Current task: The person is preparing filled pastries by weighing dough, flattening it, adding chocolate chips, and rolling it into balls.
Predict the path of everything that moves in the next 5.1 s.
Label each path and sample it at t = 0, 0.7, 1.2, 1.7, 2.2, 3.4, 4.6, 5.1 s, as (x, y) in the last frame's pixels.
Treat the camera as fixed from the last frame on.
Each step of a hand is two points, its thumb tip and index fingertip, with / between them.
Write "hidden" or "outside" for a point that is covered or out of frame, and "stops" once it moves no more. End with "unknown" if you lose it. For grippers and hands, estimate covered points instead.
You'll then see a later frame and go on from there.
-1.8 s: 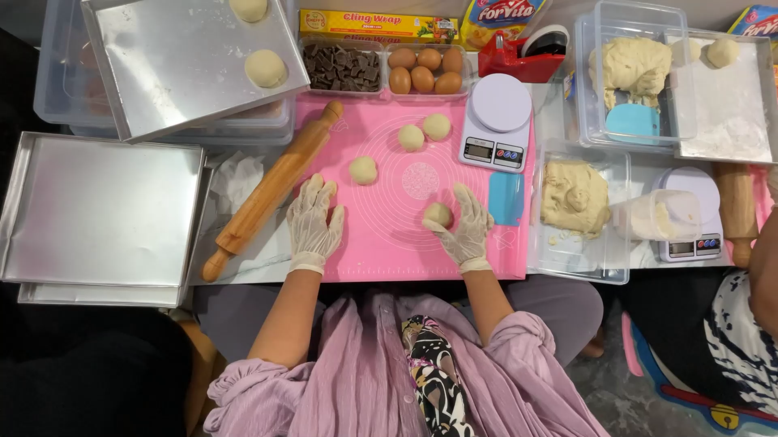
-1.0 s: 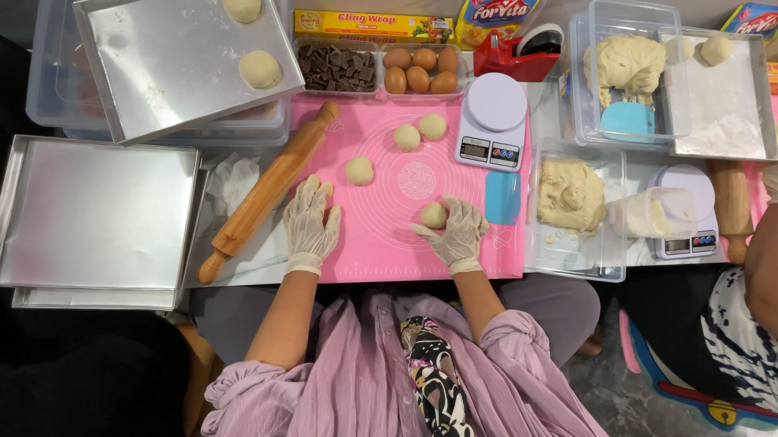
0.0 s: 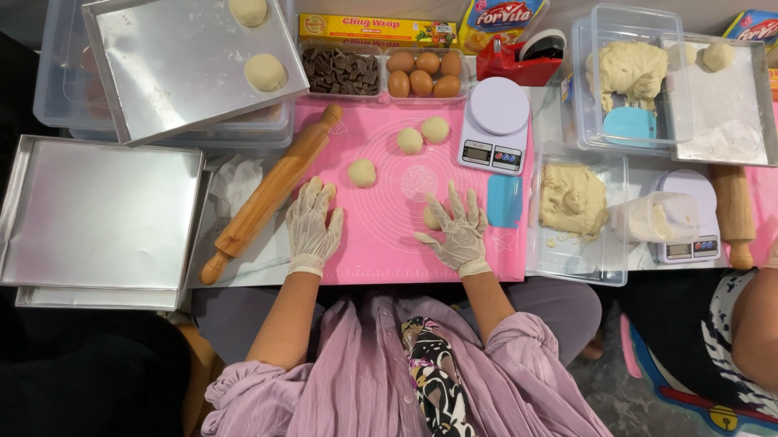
right hand: (417, 235)/(428, 197) (414, 232)/(445, 185) (414, 235)/(444, 182) (426, 220)/(448, 184) (429, 202)/(447, 181) (429, 232)/(440, 197) (421, 244)/(440, 195) (419, 250)/(446, 188)

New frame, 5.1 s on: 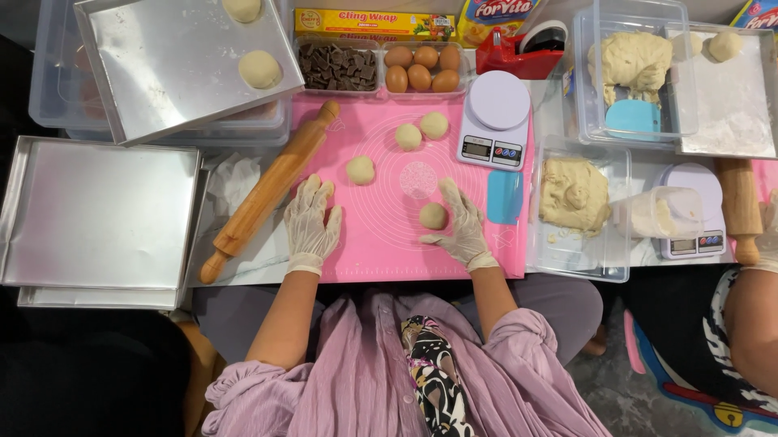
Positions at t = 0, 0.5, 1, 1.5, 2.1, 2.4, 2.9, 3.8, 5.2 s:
right hand: (418, 246)/(445, 184) (418, 236)/(437, 184) (413, 240)/(425, 200) (411, 243)/(419, 207) (416, 238)/(436, 195) (416, 235)/(449, 197) (419, 230)/(461, 192) (413, 229)/(437, 200) (413, 235)/(436, 188)

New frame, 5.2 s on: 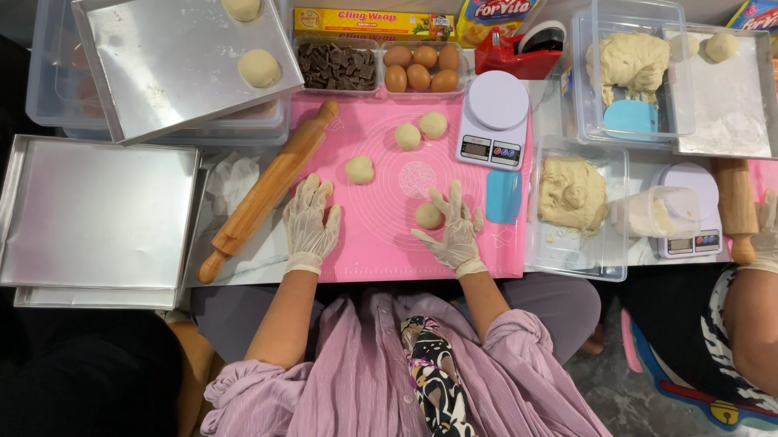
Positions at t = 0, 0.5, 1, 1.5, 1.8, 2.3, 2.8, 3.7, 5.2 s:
right hand: (412, 235)/(435, 188) (407, 242)/(429, 196) (401, 240)/(421, 200) (408, 230)/(436, 196) (409, 236)/(441, 189) (410, 232)/(426, 190) (406, 231)/(434, 183) (413, 221)/(432, 187) (412, 231)/(430, 198)

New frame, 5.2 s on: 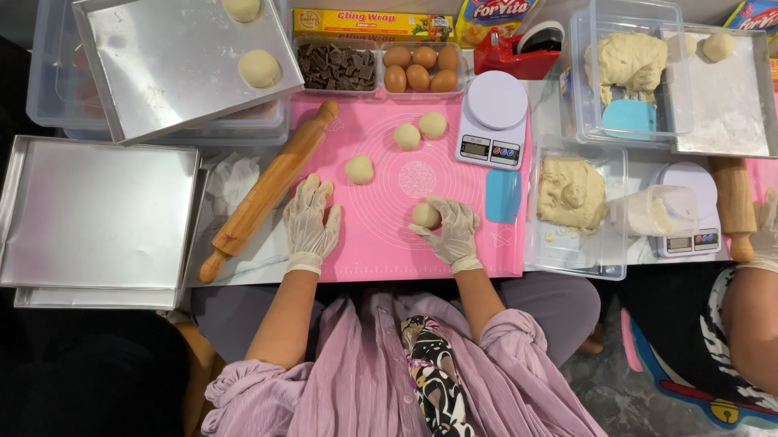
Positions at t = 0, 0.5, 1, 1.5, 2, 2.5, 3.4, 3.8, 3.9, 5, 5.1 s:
small round dough ball: (427, 215) (420, 216) (419, 214) (419, 214) (419, 215) (423, 216) (448, 207) (447, 201) (420, 213) (464, 198) (451, 186)
right hand: (411, 231)/(429, 198) (405, 232)/(436, 184) (402, 234)/(426, 195) (395, 240)/(408, 204) (400, 235)/(437, 186) (409, 229)/(432, 186) (431, 198)/(438, 187) (428, 194)/(438, 184) (403, 216)/(406, 202) (449, 191)/(455, 184) (428, 180)/(448, 162)

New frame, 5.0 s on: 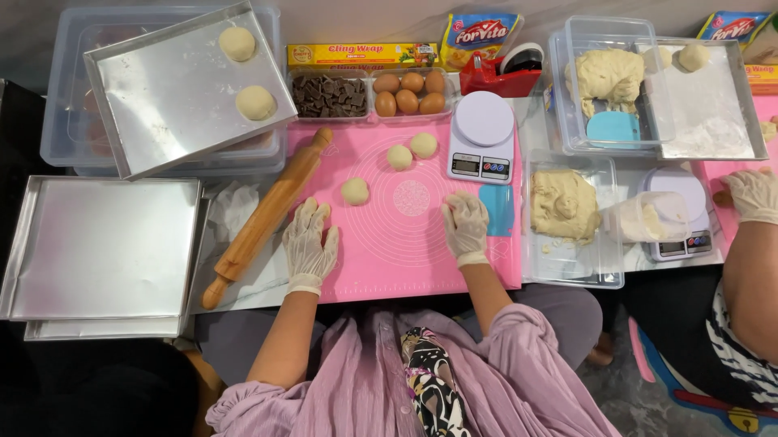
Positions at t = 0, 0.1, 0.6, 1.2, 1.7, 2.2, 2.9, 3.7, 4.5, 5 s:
small round dough ball: (458, 214) (445, 202) (411, 193) (411, 193) (411, 193) (411, 193) (411, 193) (411, 199) (429, 230) (428, 229)
right hand: (443, 207)/(448, 200) (422, 198)/(440, 179) (466, 211)/(470, 205) (648, 208)/(652, 216) (669, 211)/(681, 206) (451, 223)/(454, 221) (418, 238)/(425, 210) (404, 218)/(397, 188) (420, 249)/(448, 204) (416, 249)/(434, 202)

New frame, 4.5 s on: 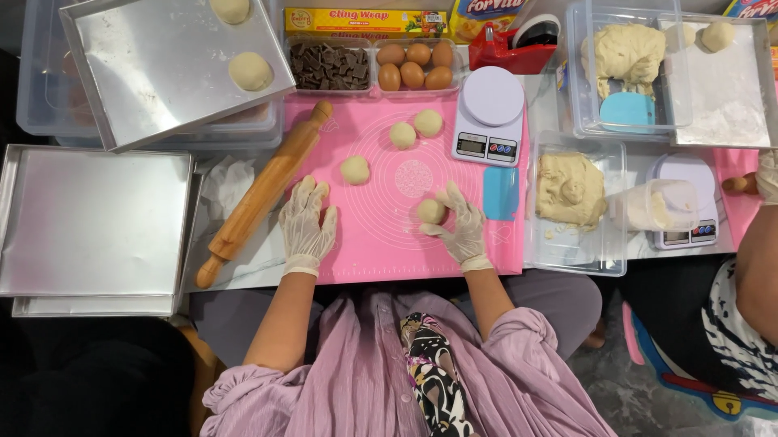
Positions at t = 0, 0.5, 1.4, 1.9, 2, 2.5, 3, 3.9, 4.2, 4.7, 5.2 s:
left hand: (333, 208)/(326, 187) (334, 209)/(327, 187) (334, 209)/(326, 187) (334, 208)/(326, 186) (346, 206)/(335, 183) (417, 239)/(416, 207) (417, 245)/(419, 197) (414, 253)/(417, 202) (416, 256)/(417, 203) (411, 247)/(412, 199) (410, 250)/(416, 202)
right hand: (421, 230)/(452, 184) (417, 231)/(438, 182) (418, 234)/(445, 182) (422, 244)/(462, 189) (428, 246)/(469, 200) (422, 236)/(444, 193) (416, 234)/(447, 198) (417, 233)/(450, 205) (415, 228)/(445, 193) (410, 241)/(442, 191) (409, 230)/(434, 198)

